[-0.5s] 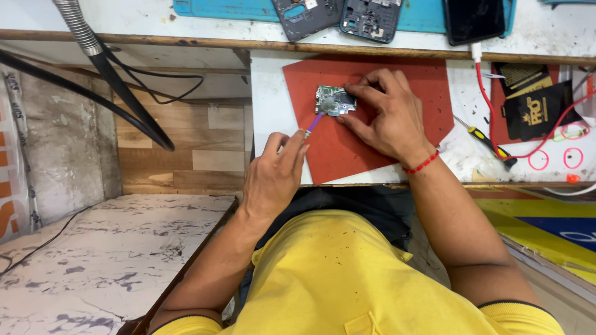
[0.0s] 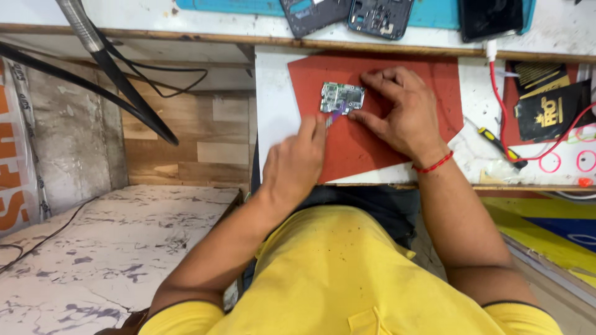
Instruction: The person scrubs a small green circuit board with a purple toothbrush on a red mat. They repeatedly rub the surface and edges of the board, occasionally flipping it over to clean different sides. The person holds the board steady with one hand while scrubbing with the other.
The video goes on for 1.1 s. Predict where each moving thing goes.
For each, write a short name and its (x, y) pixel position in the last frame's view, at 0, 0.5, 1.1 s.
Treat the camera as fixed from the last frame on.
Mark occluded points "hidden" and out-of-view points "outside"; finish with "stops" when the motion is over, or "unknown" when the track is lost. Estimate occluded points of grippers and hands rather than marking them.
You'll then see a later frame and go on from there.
purple toothbrush: (332, 117) (315, 99) (334, 119)

